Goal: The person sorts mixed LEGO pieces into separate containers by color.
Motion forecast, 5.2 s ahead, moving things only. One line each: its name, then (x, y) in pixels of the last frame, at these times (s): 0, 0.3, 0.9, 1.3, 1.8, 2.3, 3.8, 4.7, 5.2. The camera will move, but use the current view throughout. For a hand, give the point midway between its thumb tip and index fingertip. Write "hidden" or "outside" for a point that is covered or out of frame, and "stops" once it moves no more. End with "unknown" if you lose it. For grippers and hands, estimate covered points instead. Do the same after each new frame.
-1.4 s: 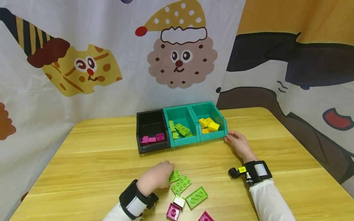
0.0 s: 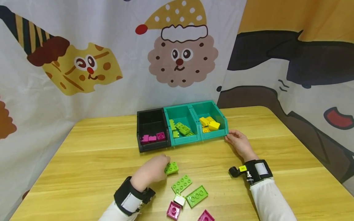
lime green 2x4 LEGO plate: (171, 168) (171, 163) (178, 142) (179, 125) (182, 119) (184, 123) stops
left hand: (168, 172) (169, 167) (177, 144) (178, 127) (180, 122) (182, 126) (188, 123) (193, 184) (190, 208)

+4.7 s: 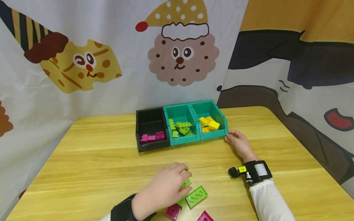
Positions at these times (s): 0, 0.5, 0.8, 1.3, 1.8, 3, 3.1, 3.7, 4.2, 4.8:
small lime green LEGO brick: (181, 202) hidden hidden hidden hidden (183, 181) (181, 175) (174, 153) (174, 128) (177, 119)
left hand: (193, 184) (189, 208) (189, 215) (191, 220) (190, 220) (187, 183) (185, 177) (177, 154) (178, 129) (180, 119)

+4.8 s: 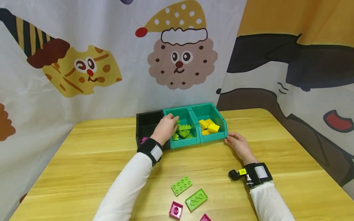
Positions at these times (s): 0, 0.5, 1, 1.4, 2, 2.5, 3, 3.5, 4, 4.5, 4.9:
lime green 2x4 LEGO plate: (181, 186) (181, 186) (181, 186) (181, 186) (181, 186) (181, 186) (184, 183) (182, 180) (182, 180) (183, 172) (184, 157)
left hand: (180, 121) (181, 125) (183, 122) (186, 122) (189, 142) (190, 162) (189, 181) (183, 184) (182, 184) (183, 176) (186, 158)

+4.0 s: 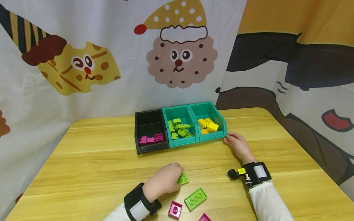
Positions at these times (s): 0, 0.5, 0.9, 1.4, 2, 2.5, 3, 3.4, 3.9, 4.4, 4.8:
lime green 2x4 LEGO plate: (181, 180) (182, 172) (183, 157) (187, 130) (186, 131) (186, 132) (186, 134) (180, 136) stops
left hand: (181, 184) (183, 175) (185, 157) (187, 132) (185, 133) (184, 135) (188, 130) (187, 127) (185, 139) (191, 174) (189, 206)

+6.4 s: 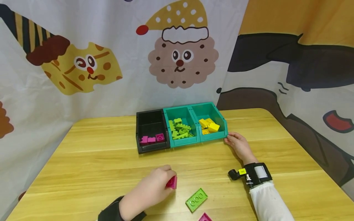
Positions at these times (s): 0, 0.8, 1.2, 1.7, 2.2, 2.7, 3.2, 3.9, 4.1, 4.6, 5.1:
magenta square LEGO piece: (172, 182) (157, 136) (154, 127) hidden hidden hidden hidden (150, 134) stops
left hand: (176, 185) (162, 137) (158, 128) (157, 129) (157, 133) (155, 135) (161, 124) (191, 142) (198, 157) (198, 188) (201, 201)

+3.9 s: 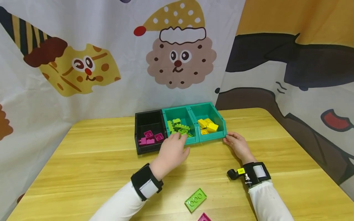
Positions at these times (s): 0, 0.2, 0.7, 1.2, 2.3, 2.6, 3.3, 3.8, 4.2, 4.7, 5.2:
lime green 2x4 LEGO plate: (195, 200) (195, 200) (195, 200) (197, 199) (197, 198) (198, 194) (192, 171) (182, 126) (178, 123) (180, 129) (182, 131)
left hand: (189, 142) (196, 157) (197, 189) (200, 201) (193, 199) (194, 197) (192, 173) (182, 131) (177, 126) (178, 129) (182, 130)

